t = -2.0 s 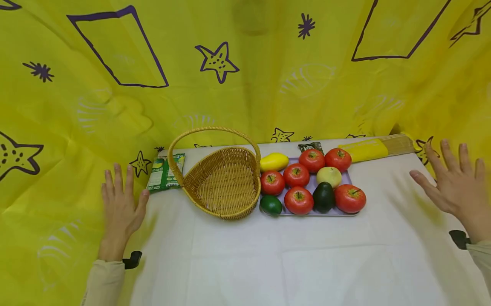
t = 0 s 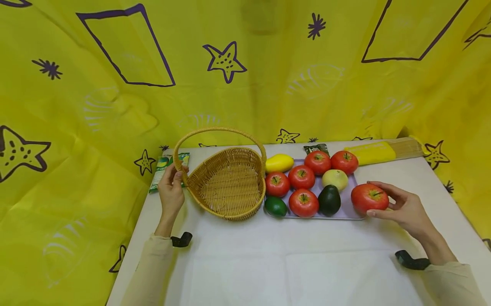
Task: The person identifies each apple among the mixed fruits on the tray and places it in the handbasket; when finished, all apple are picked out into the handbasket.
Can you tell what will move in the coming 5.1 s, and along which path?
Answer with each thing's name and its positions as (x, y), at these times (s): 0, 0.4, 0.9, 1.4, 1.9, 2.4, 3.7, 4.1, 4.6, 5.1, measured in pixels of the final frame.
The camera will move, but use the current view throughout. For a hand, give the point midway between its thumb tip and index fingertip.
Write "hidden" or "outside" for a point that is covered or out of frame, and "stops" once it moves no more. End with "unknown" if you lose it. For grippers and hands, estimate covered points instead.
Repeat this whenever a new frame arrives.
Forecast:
red apple: (370, 200) (363, 189) (336, 183) (305, 185) (276, 190) (252, 191) (217, 175) (217, 170) (215, 171) (212, 175)
right hand: (375, 197) (368, 186) (341, 180) (310, 184) (280, 188) (254, 189) (219, 175) (218, 171) (216, 171) (216, 175)

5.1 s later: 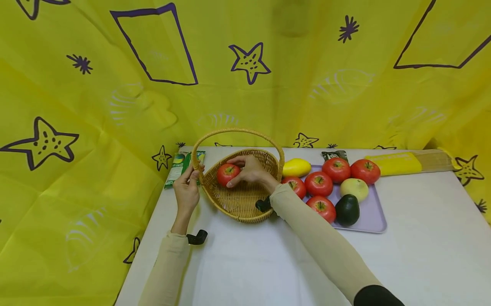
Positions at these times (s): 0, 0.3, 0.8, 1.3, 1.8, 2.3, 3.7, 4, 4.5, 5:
red apple: (322, 208) (322, 208) (322, 208) (322, 208) (322, 208) (322, 208) (322, 208) (331, 213) (331, 214) (327, 212)
right hand: (231, 175) (232, 175) (232, 175) (234, 170) (241, 173) (261, 188) (323, 212) (324, 213) (323, 213) (320, 211)

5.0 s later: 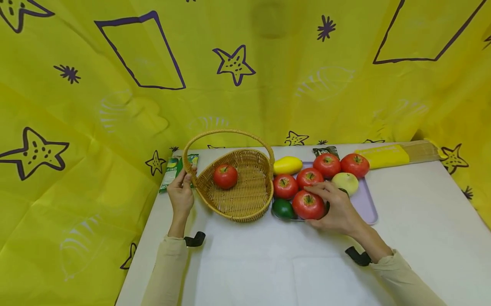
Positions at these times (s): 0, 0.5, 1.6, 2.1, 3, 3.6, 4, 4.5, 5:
red apple: (308, 205) (296, 197) (253, 189) (247, 179) (241, 168) stops
right hand: (310, 206) (298, 196) (253, 187) (245, 177) (241, 168) (245, 167) (245, 168) (245, 169) (240, 169)

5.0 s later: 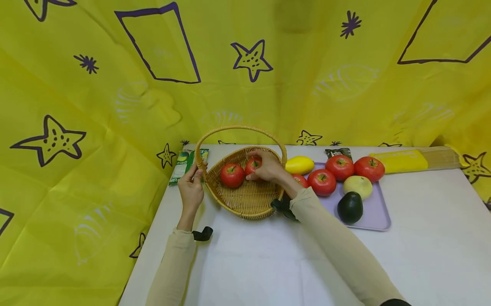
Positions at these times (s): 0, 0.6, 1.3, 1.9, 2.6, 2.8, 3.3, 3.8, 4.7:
red apple: (369, 169) (369, 169) (369, 169) (369, 169) (370, 168) (370, 168) (379, 165) (382, 161) (359, 166)
right hand: (251, 166) (284, 178) (363, 158) (379, 161) (375, 166) (375, 166) (384, 159) (388, 157) (360, 162)

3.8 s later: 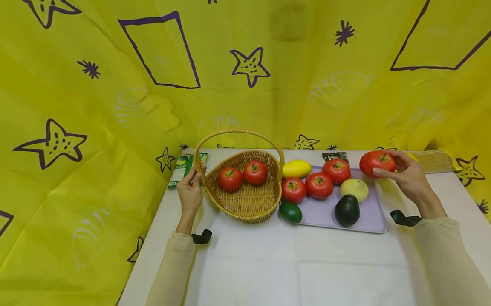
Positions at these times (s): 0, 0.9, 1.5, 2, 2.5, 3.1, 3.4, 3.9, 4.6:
red apple: (377, 164) (355, 169) (321, 180) (299, 185) (280, 189) (254, 185) (247, 184) (240, 187) (237, 195)
right hand: (383, 160) (355, 165) (319, 175) (298, 182) (278, 188) (253, 185) (246, 185) (240, 187) (237, 196)

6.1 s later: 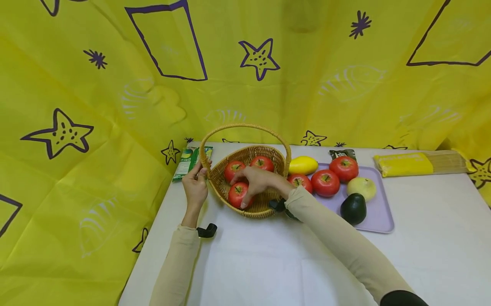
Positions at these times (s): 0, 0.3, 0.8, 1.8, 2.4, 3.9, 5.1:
red apple: (344, 168) (344, 168) (344, 168) (344, 168) (344, 168) (343, 168) (339, 154)
right hand: (240, 197) (244, 197) (243, 197) (248, 191) (294, 181) (343, 164) (344, 148)

